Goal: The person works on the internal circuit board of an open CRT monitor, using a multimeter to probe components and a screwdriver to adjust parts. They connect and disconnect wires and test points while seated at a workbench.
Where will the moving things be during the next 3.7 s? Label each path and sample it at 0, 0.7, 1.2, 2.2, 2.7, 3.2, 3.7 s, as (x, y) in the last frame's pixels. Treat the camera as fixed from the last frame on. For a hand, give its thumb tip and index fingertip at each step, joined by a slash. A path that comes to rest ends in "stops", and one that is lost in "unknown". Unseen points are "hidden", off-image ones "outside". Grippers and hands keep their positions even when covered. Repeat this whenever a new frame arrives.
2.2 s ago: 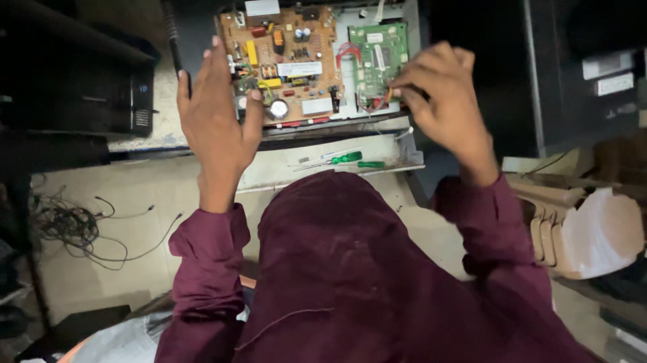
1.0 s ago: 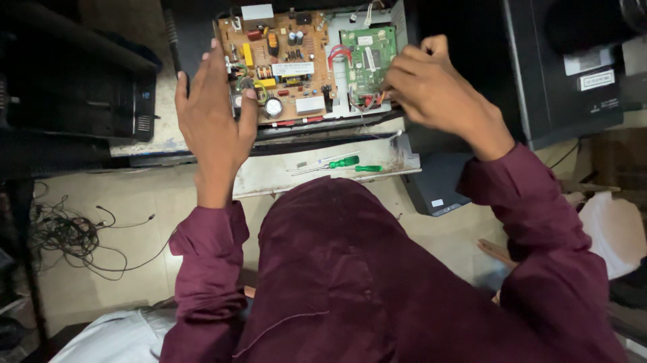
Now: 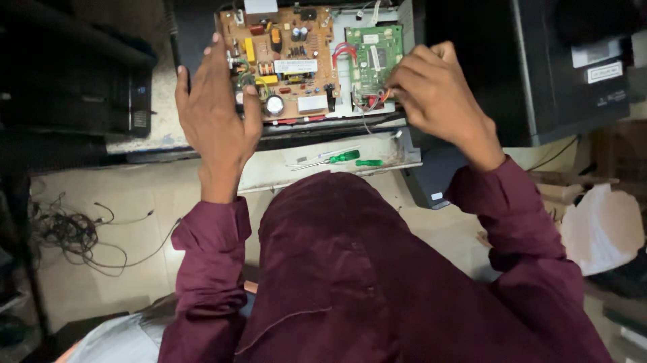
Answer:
bundle of orange, red and grey wires with plugs: (375, 101) (379, 100) hidden hidden (399, 126) hidden hidden
left hand: (248, 90)/(216, 41) (262, 92)/(217, 43) (395, 94)/(401, 81) (383, 107)/(397, 88) (387, 101)/(400, 83) (395, 129)/(402, 94) (391, 145)/(384, 99)
right hand: (395, 96)/(395, 91) (409, 93)/(413, 69) (415, 84)/(424, 59) (418, 81)/(419, 63) (419, 80)/(423, 60) (419, 85)/(421, 61) (357, 49)/(357, 28)

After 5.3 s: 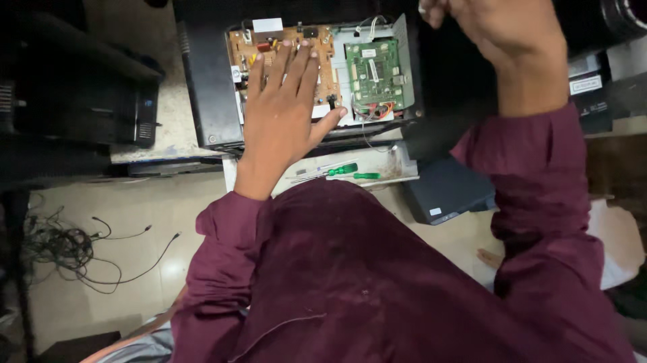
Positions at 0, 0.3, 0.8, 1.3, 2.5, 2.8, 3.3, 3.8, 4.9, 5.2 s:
short red jumper cable with white connectors: hidden (414, 42) (403, 158) (404, 150) hidden hidden hidden hidden hidden hidden
left hand: (342, 110)/(311, 58) (340, 109)/(310, 57) (342, 107)/(312, 53) (344, 110)/(316, 54) (364, 128)/(354, 76) (364, 123)/(375, 98) (370, 122)/(370, 96) (363, 111)/(367, 98) (364, 149)/(373, 134) (366, 157)/(377, 138)
right hand: outside/(447, 9) (447, 51)/(428, 44) (412, 162)/(408, 160) (403, 156)/(406, 153) (399, 100)/(385, 120) (388, 101)/(378, 115) (388, 99)/(384, 116) (393, 104)/(387, 110) (400, 131)/(397, 134) (393, 122)/(392, 115)

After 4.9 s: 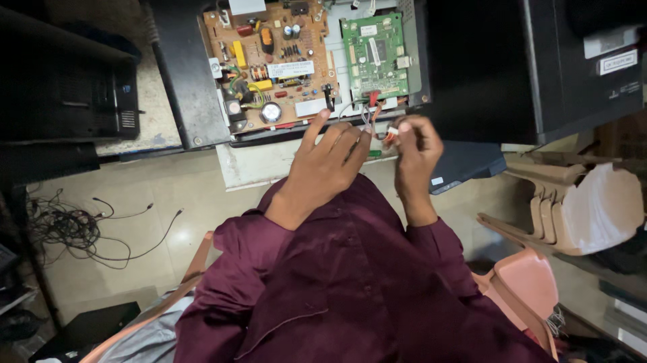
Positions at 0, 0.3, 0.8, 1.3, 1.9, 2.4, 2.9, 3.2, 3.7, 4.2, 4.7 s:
long green-handled screwdriver: (373, 153) (373, 153) (373, 153) (373, 153) (373, 153) (354, 159) (395, 176) (464, 177) (483, 128) (469, 127) (442, 145)
bundle of orange, red and grey wires with plugs: (376, 120) (373, 117) (369, 117) (372, 125) (368, 119) (368, 119) (368, 119) (368, 119) (363, 112) (362, 111) (362, 119)
left hand: (358, 151)/(367, 134) (362, 159)/(372, 137) (365, 184)/(371, 171) (362, 187)/(368, 171) (339, 173)/(340, 163) (329, 180)/(331, 170) (332, 175)/(332, 168) (341, 135)/(333, 122) (373, 157)/(379, 135) (368, 155)/(366, 151) (362, 160)/(357, 158)
right hand: (401, 124)/(398, 126) (390, 119)/(389, 111) (362, 102)/(376, 103) (361, 108)/(371, 102) (416, 140)/(416, 127) (361, 160)/(358, 152) (397, 178)/(400, 166) (487, 167)/(495, 167) (550, 152)/(571, 152) (525, 149)/(551, 157) (472, 166)/(500, 176)

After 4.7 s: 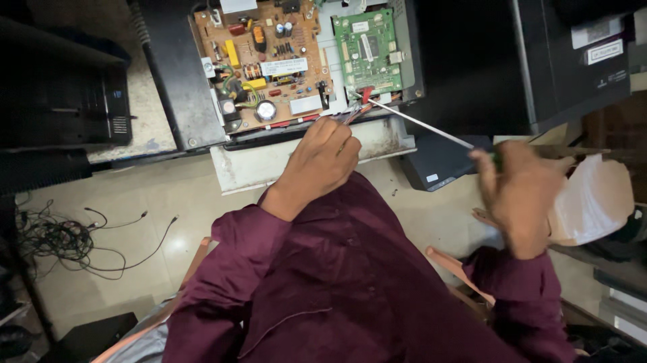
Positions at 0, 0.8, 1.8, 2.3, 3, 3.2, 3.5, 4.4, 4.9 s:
long green-handled screwdriver: (440, 132) (368, 109) (356, 112) (352, 118) (349, 130) (347, 130) (346, 129) (375, 173) (346, 157)
left hand: (357, 152)/(353, 150) (358, 156)/(354, 150) (325, 106)/(313, 95) (323, 104)/(312, 95) (320, 103)/(311, 98) (320, 104)/(312, 99) (321, 107)/(314, 100) stops
right hand: (469, 155)/(496, 164) (373, 124)/(378, 130) (344, 127)/(348, 137) (339, 133)/(340, 136) (337, 135)/(333, 128) (335, 129)/(332, 126) (334, 127)/(335, 124) (372, 175)/(376, 170) (359, 164)/(355, 155)

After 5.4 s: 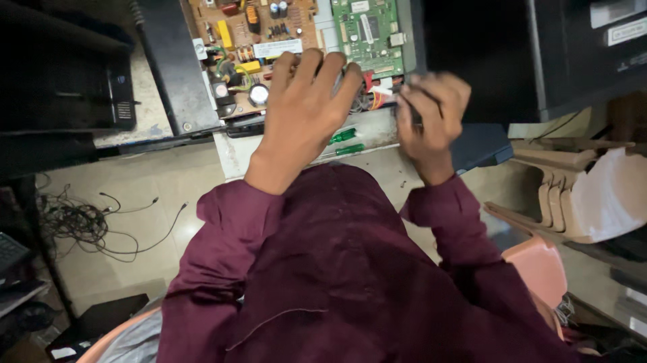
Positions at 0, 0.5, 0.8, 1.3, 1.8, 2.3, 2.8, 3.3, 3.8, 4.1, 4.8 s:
bundle of orange, red and grey wires with plugs: (371, 97) (374, 94) (376, 89) (377, 91) (379, 87) (376, 82) (375, 78) (378, 80) (381, 89) (367, 92) (361, 104)
left hand: (338, 92)/(347, 71) (352, 81)/(356, 71) (354, 81)/(356, 76) (352, 85)/(359, 68) (351, 80)/(354, 65) (346, 83)/(346, 68) (347, 83)/(346, 70) (350, 81)/(351, 68) (362, 100)/(364, 84) (355, 130)/(362, 110) (335, 144)/(350, 121)
right hand: (397, 99)/(402, 93) (381, 85)/(374, 71) (388, 77)/(377, 69) (383, 82)/(376, 67) (390, 71)/(376, 62) (385, 72)/(375, 63) (383, 74)/(373, 60) (378, 63)/(373, 61) (380, 96)/(383, 91) (384, 125)/(374, 118) (363, 134)/(357, 118)

